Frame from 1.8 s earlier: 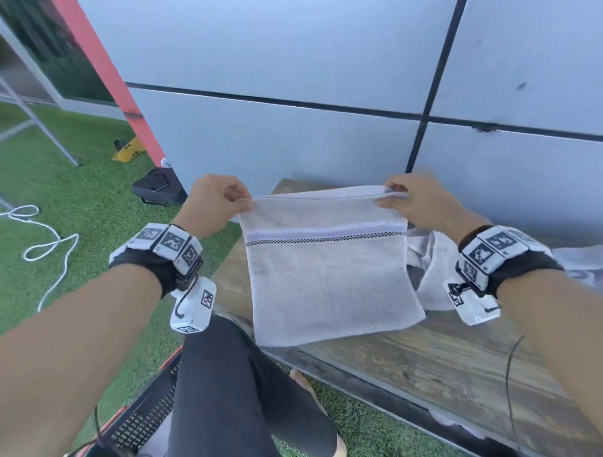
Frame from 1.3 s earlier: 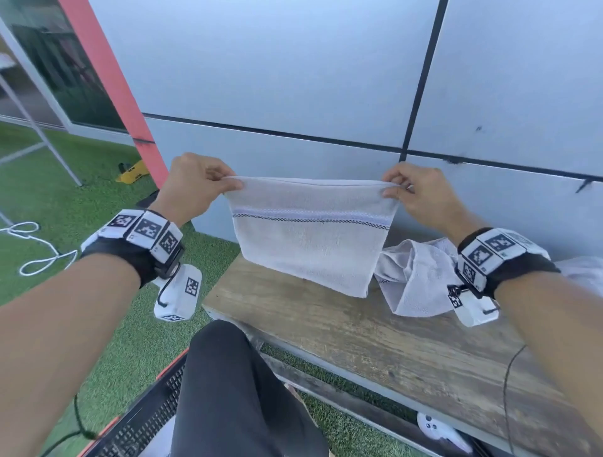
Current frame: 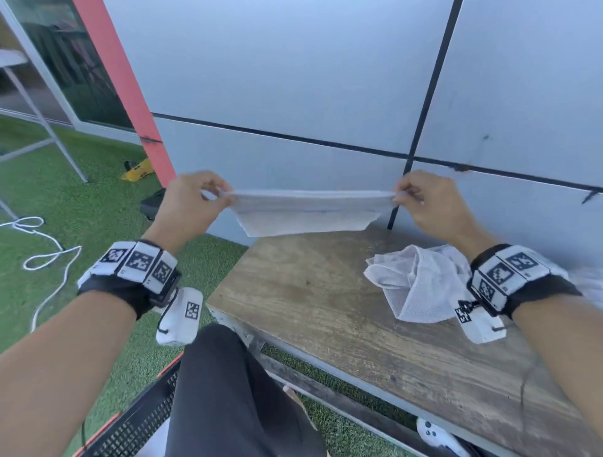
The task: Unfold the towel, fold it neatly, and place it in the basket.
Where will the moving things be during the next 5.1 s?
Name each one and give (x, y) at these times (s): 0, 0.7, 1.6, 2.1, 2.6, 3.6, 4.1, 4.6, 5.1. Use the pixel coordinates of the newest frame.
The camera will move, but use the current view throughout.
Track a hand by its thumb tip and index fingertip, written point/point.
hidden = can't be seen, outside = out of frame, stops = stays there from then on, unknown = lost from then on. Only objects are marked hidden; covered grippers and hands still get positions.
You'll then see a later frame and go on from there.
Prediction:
light grey towel with checkered stripe: (309, 211) (312, 281) (313, 264) (320, 230) (317, 275) (352, 294) stops
light grey towel with checkered stripe: (419, 281) (419, 281) (419, 281) (419, 281) (460, 280) (463, 288) stops
left hand: (234, 194)/(229, 191) (244, 272)/(242, 275) (253, 250)/(254, 249) (252, 249)/(252, 240) (297, 309)/(294, 281) (300, 306)/(298, 306) (284, 313)/(288, 307) (281, 293)/(280, 297) (283, 300)/(287, 299)
right hand: (397, 197)/(397, 196) (364, 245)/(367, 247) (359, 228)/(358, 230) (388, 235)/(385, 228) (423, 295)/(421, 283) (421, 318)/(425, 320) (426, 318)/(419, 317) (428, 311)/(421, 310) (427, 306)/(423, 310)

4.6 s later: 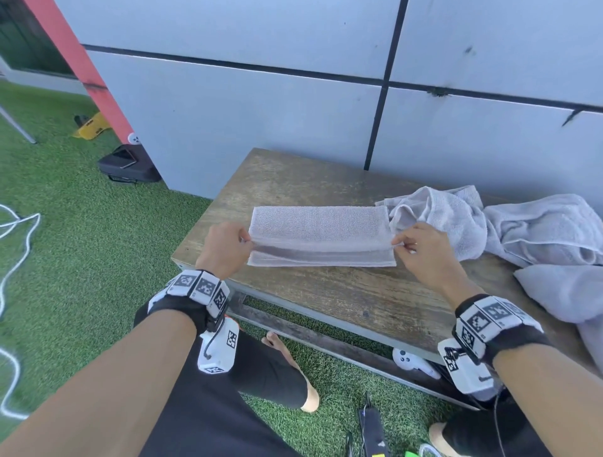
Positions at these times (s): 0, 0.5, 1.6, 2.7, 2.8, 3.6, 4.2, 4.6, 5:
light grey towel with checkered stripe: (322, 235) (322, 238) (318, 238) (322, 243) (317, 242) (327, 250) (327, 250) (325, 264) (328, 251)
left hand: (248, 240)/(247, 244) (251, 247)/(256, 246) (314, 230)/(304, 207) (304, 248)/(268, 234) (298, 252)/(273, 254) (302, 297)/(319, 276) (299, 248)/(304, 252) (306, 266)/(299, 256) (309, 233)/(297, 232)
right hand: (401, 246)/(393, 246) (399, 241)/(396, 246) (326, 230)/(333, 208) (354, 257)/(361, 262) (356, 253)/(356, 242) (382, 288)/(356, 261) (355, 275)/(349, 261) (342, 265)/(351, 274) (350, 240)/(364, 254)

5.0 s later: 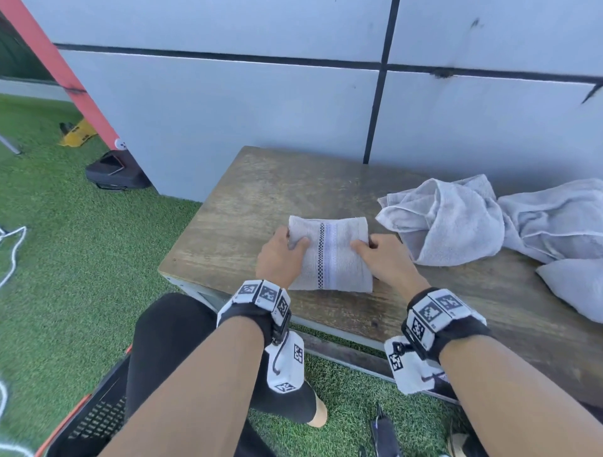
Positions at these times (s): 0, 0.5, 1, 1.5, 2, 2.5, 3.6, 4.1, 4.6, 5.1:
light grey towel with checkered stripe: (330, 254) (330, 252) (328, 255) (316, 286) (306, 277) (310, 274) (326, 277) (326, 277) (336, 280) (338, 263)
left hand: (307, 236)/(294, 236) (306, 229)/(295, 222) (296, 226)/(274, 216) (305, 242)/(302, 240) (352, 289)/(335, 250) (352, 285)/(347, 249) (316, 247)/(309, 224) (307, 247)/(290, 226) (323, 267)/(297, 266) (331, 245)/(327, 234)
right hand: (353, 242)/(370, 256) (353, 235)/(367, 252) (352, 222)/(370, 208) (357, 248)/(358, 262) (362, 273)/(346, 277) (366, 257)/(355, 248) (329, 256)/(339, 228) (343, 258)/(358, 229) (351, 267)/(384, 243) (356, 258)/(378, 243)

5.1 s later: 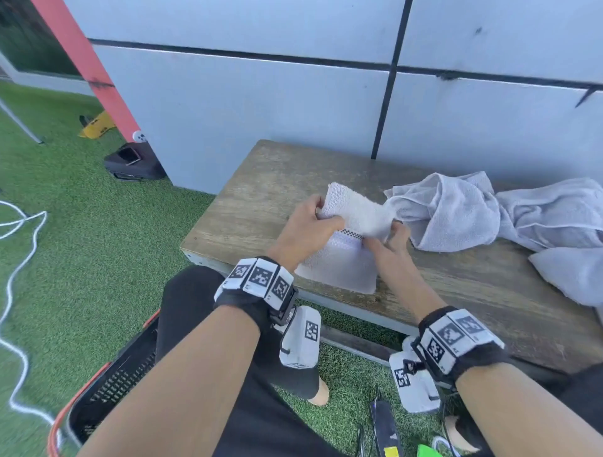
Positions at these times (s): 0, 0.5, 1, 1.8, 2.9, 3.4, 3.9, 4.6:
light grey towel with checkered stripe: (347, 239) (99, 197) (107, 359) (189, 351) (158, 357) hidden hidden hidden
light grey towel with checkered stripe: (447, 211) (447, 211) (447, 211) (447, 211) (447, 211) (447, 211) (450, 204) (402, 219)
left hand: (341, 223)/(338, 214) (79, 169)/(76, 179) (100, 368)/(91, 370) (187, 362)/(184, 358) (241, 156)/(234, 172) (413, 233)/(404, 237) (425, 239)/(423, 235) (357, 164)/(368, 166)
right hand: (362, 237)/(383, 226) (182, 184)/(199, 138) (131, 335)/(132, 324) (194, 339)/(198, 328) (259, 146)/(269, 155) (445, 255)/(445, 241) (443, 251)/(439, 235) (429, 217)/(454, 207)

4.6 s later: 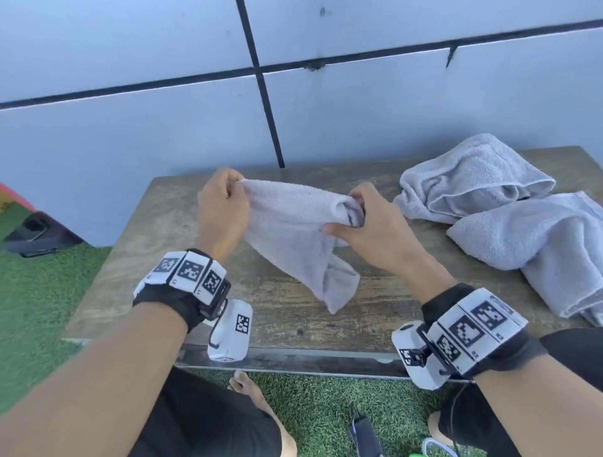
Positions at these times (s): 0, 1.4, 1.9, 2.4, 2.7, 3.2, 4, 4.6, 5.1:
light grey towel with checkered stripe: (301, 234) (305, 219) (305, 220) (295, 216) (309, 230) (326, 230) (333, 222) (324, 243) (312, 214)
left hand: (232, 188)/(246, 186) (305, 194)/(301, 177) (313, 204)/(305, 201) (272, 183)/(293, 190) (313, 200)/(303, 228) (302, 260)/(294, 262) (285, 226)/(275, 235) (300, 227)/(291, 240) (309, 186)/(285, 208)
right hand: (323, 226)/(349, 206) (323, 211)/(312, 222) (337, 200)/(314, 209) (307, 218)/(320, 194) (333, 209)/(341, 168) (378, 207)/(378, 201) (394, 207)/(402, 199) (366, 215)/(379, 231) (332, 198)/(350, 218)

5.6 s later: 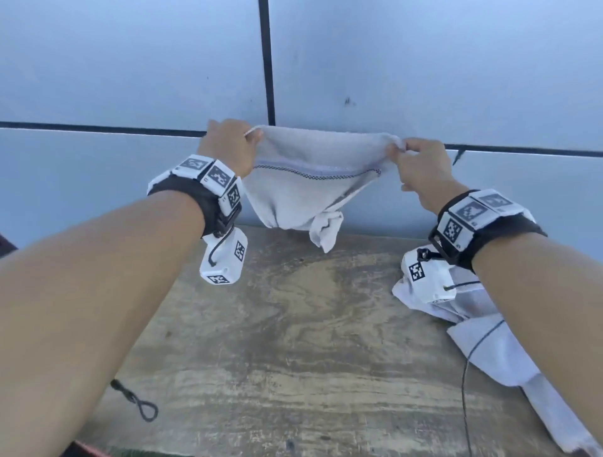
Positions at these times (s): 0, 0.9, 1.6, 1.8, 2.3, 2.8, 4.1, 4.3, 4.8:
light grey towel with checkered stripe: (311, 179) (309, 169) (310, 247) (306, 273) (295, 357) (295, 455) (304, 343) (306, 341) (304, 362)
left hand: (256, 126)/(245, 151) (249, 112)/(242, 137) (220, 250)/(222, 256) (212, 275)/(221, 273) (177, 336)/(159, 335) (167, 382)/(181, 387) (247, 265)/(241, 263) (246, 267)/(240, 260) (221, 300)/(226, 297)
right hand: (389, 144)/(386, 156) (390, 134)/(387, 144) (399, 248)/(432, 272) (411, 290)/(428, 311) (444, 339)/(484, 379) (432, 390)/(423, 409) (371, 269)/(373, 270) (373, 264)/(375, 262) (405, 307)/(397, 300)

